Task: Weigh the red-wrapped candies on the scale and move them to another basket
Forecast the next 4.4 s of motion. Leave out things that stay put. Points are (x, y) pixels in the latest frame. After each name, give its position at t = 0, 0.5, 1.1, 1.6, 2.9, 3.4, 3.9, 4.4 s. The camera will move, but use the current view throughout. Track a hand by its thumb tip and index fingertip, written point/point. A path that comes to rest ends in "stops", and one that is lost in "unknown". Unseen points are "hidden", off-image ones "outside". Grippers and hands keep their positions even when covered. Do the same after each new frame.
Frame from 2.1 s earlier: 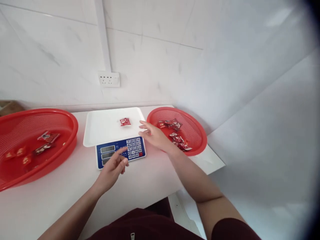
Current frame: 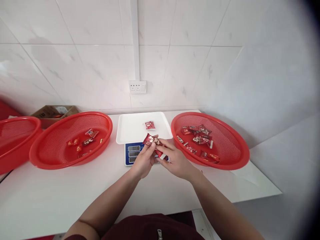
dark red candy packet: (150, 140) (149, 130) (144, 134) stops
red candy packet with white ends: (161, 154) (144, 148) (158, 149) (162, 153) (139, 127) stops
left hand: (156, 142)/(159, 135) (141, 142)/(139, 135) (156, 147)/(154, 137) (158, 148)/(158, 151) (163, 180)/(163, 183) (168, 193)/(170, 195) (168, 192)/(171, 193) (168, 191)/(170, 192)
right hand: (161, 157)/(151, 144) (154, 137)/(151, 131) (161, 146)/(161, 148) (165, 152)/(164, 157) (193, 141)/(189, 138) (190, 150)/(179, 143) (201, 136)/(199, 138) (191, 137)/(190, 135)

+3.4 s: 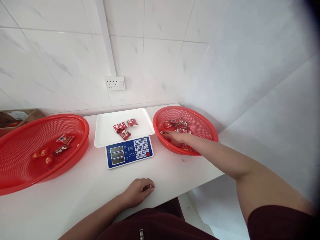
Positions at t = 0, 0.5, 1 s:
right hand: (171, 144)/(161, 138) (179, 129)/(178, 131) (172, 131)/(171, 129)

